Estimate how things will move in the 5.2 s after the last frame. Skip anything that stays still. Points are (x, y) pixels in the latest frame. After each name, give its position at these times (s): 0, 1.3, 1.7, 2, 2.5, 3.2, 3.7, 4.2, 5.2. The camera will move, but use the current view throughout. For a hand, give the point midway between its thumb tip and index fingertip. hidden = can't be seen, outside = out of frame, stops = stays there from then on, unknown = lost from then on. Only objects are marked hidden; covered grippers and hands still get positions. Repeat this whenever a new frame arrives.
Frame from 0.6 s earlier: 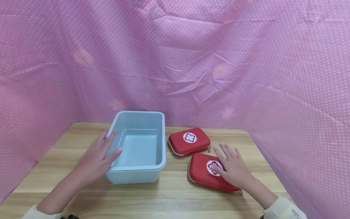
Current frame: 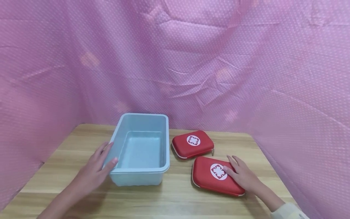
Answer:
red first aid case: (218, 176) (218, 176) (218, 175) (218, 175) (217, 175) (215, 173) (215, 162) (211, 152) (183, 135)
right hand: (223, 161) (226, 163) (227, 161) (227, 161) (226, 162) (225, 160) (225, 151) (223, 141) (194, 121)

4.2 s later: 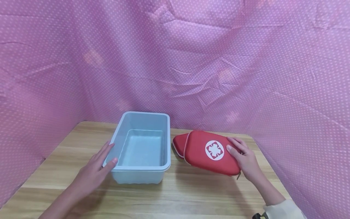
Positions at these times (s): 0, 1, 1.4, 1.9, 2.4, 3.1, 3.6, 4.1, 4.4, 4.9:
red first aid case: (213, 153) (185, 135) (167, 134) (151, 139) (142, 144) (141, 148) (141, 148) (140, 148) (140, 148) (141, 155)
right hand: (225, 142) (196, 122) (176, 118) (156, 121) (142, 127) (136, 133) (133, 131) (132, 131) stops

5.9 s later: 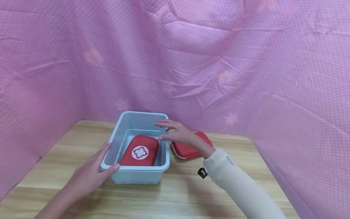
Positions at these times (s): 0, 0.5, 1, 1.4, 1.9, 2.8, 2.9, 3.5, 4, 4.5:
right hand: (154, 131) (177, 131) (195, 133) (201, 132) (202, 139) (204, 136) (203, 136) (199, 138) (197, 135) (194, 136)

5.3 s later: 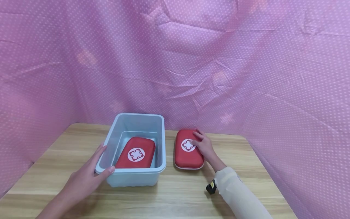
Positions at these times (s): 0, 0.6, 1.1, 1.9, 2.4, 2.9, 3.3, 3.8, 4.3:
red first aid case: (189, 149) (188, 150) (188, 150) (187, 147) (186, 140) (183, 126) (178, 120) (163, 118) (150, 129)
left hand: (108, 154) (108, 154) (108, 155) (108, 155) (108, 155) (108, 153) (108, 151) (109, 147) (106, 153)
right hand: (189, 136) (188, 137) (188, 137) (187, 132) (186, 125) (186, 112) (182, 105) (167, 103) (154, 112)

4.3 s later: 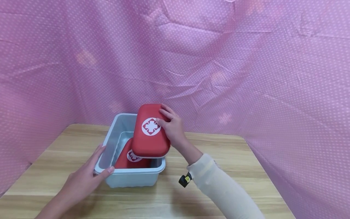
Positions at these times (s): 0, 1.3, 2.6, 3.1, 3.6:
red first aid case: (151, 130) (136, 140) (139, 147) stops
left hand: (107, 155) (107, 147) (106, 151) stops
right hand: (155, 113) (138, 122) (133, 130) (129, 129) (133, 130)

